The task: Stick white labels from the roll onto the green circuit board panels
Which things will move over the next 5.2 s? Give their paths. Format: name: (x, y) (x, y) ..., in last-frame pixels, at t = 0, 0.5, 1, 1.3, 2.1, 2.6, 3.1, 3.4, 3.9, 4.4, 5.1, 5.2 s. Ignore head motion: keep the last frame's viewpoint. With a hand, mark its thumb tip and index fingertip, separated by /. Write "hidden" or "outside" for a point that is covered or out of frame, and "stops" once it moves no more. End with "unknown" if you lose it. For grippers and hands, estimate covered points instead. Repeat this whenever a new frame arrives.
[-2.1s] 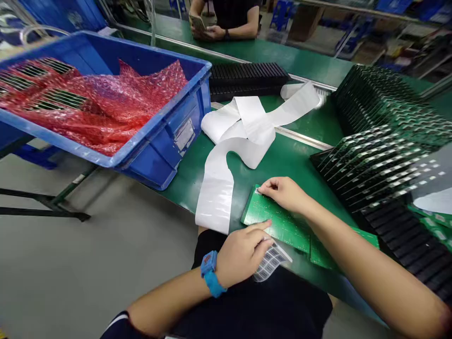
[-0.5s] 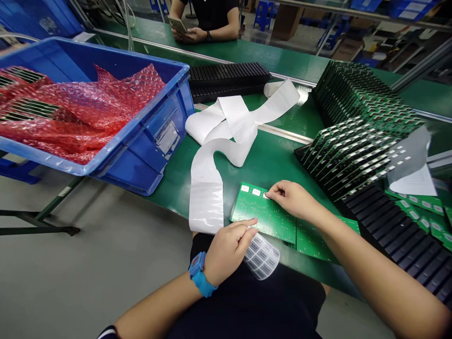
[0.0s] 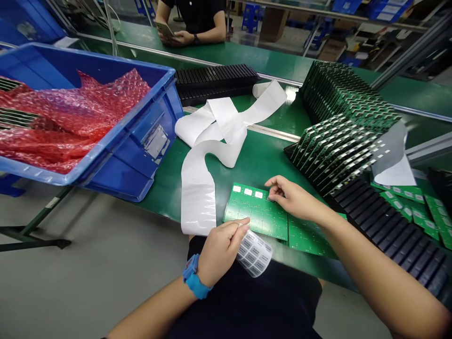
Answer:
white label strip: (254, 254) (253, 248) (265, 250) (268, 253) (284, 251) (290, 250) (306, 287) (303, 284) (310, 272) (304, 263) (314, 263) (310, 264)
left hand: (246, 226)/(251, 238) (239, 223)/(249, 229) (257, 229)/(258, 233) (261, 233)/(257, 246) (270, 234)/(282, 235) (277, 230)/(276, 239) (298, 255)/(297, 265) (299, 255)/(297, 265) (298, 242)/(294, 255) (289, 236)/(288, 244) (297, 236)/(290, 246) (300, 238)/(292, 250)
right hand: (271, 195)/(266, 187) (260, 242)/(264, 241) (274, 244)/(268, 231) (292, 207)/(291, 214) (299, 205)/(292, 196) (297, 218)/(291, 213) (309, 206)/(310, 212) (306, 210)/(308, 213) (321, 211)/(315, 203) (314, 257)/(319, 262) (344, 262)/(337, 265) (354, 247)/(349, 251)

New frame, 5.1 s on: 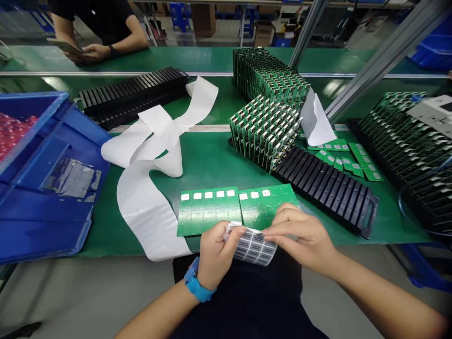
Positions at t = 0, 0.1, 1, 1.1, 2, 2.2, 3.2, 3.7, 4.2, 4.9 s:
white label strip: (254, 247) (257, 247) (264, 253) (264, 253) (269, 261) (272, 260) (269, 256) (270, 249) (262, 253) (258, 251)
left hand: (240, 225)/(240, 237) (244, 226)/(242, 240) (258, 232)/(261, 234) (258, 231)/(260, 236) (256, 230)/(254, 249) (262, 235)/(264, 242) (262, 230)/(263, 239) (259, 226)/(259, 240) (253, 233)/(259, 234) (250, 232)/(255, 232)
right hand: (272, 237)/(265, 243) (280, 218)/(278, 224) (291, 185)/(282, 175) (291, 186)/(282, 172) (286, 206)/(286, 210) (302, 205)/(308, 209) (287, 210)/(275, 202) (299, 209)/(300, 212) (268, 240)/(269, 249) (272, 234)/(271, 237)

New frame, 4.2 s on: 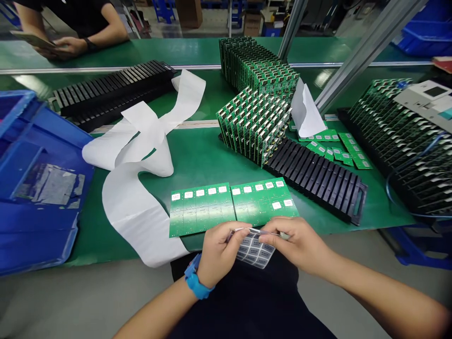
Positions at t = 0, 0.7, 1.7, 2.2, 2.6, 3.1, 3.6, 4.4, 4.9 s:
white label strip: (254, 249) (250, 247) (248, 237) (247, 237) (253, 257) (251, 249) (250, 248) (242, 263) (215, 252)
left hand: (245, 229)/(251, 230) (241, 228)/(246, 228) (234, 228)/(241, 223) (235, 225)/(238, 225) (247, 238)/(252, 240) (244, 233)/(249, 231) (239, 232)/(249, 223) (228, 241)/(238, 245) (206, 255)/(204, 233)
right hand: (259, 235)/(260, 243) (263, 229)/(262, 231) (272, 224)/(271, 228) (268, 228)/(263, 229) (268, 201)/(261, 191) (264, 202)/(262, 200) (255, 207)/(257, 214) (244, 207)/(247, 213) (244, 208)/(244, 202)

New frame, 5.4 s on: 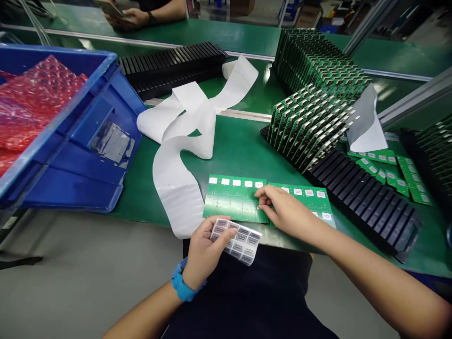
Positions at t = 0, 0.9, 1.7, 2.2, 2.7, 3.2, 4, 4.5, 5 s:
white label strip: (239, 241) (240, 244) (226, 237) (226, 238) (218, 245) (211, 247) (211, 250) (216, 235) (244, 239)
green circuit board panel: (236, 199) (236, 199) (236, 199) (236, 199) (236, 199) (236, 199) (234, 198) (302, 206) (375, 185)
green circuit board panel: (302, 204) (302, 204) (302, 204) (302, 204) (302, 204) (302, 204) (302, 204) (298, 209) (367, 189)
left hand: (233, 228)/(229, 220) (230, 227)/(230, 236) (208, 223)/(222, 220) (210, 220)/(223, 227) (200, 227)/(215, 223) (195, 231)/(201, 221) (198, 235)/(200, 224) (209, 235)/(204, 214) (239, 224)/(239, 220)
right hand: (264, 206)/(257, 202) (248, 226)/(252, 234) (243, 199)/(239, 194) (234, 203)/(229, 205) (224, 200)/(229, 205) (226, 201)/(223, 196) (225, 227)/(229, 206) (301, 234)/(305, 211) (352, 194)/(360, 179)

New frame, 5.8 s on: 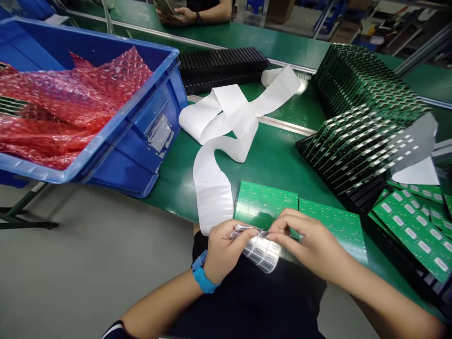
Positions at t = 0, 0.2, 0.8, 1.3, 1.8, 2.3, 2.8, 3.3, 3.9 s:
white label strip: (259, 250) (250, 243) (250, 255) (251, 254) (252, 246) (255, 245) (257, 250) (256, 248) (258, 244)
left hand: (253, 228)/(253, 232) (245, 225)/(246, 230) (250, 236)/(254, 232) (249, 236)/(254, 232) (241, 227)/(252, 226) (240, 226)/(245, 240) (244, 229)/(251, 240) (245, 228)/(249, 242) (242, 223)/(242, 237)
right hand: (271, 237)/(271, 241) (258, 199)/(262, 204) (245, 187)/(248, 191) (244, 187)/(247, 193) (259, 189)/(253, 178) (251, 210)/(247, 206) (269, 191)/(271, 197) (278, 190)/(276, 178) (278, 211)/(274, 202)

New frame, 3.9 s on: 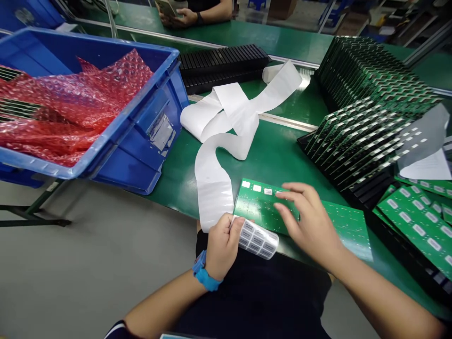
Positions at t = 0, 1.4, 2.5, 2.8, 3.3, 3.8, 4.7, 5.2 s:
white label strip: (257, 239) (272, 241) (274, 240) (300, 253) (314, 281) (318, 277) (316, 255) (314, 250)
left hand: (241, 218)/(241, 232) (263, 222)/(264, 227) (262, 219)/(269, 225) (283, 225)/(276, 245) (316, 255)/(311, 265) (315, 249)/(319, 242) (308, 235)/(310, 234) (306, 230)/(301, 240)
right hand: (276, 207)/(273, 197) (304, 200)/(304, 206) (312, 201)/(304, 194) (292, 230)/(291, 233) (322, 201)/(324, 207) (342, 205)/(331, 196) (325, 245)/(320, 252) (365, 221)/(362, 226)

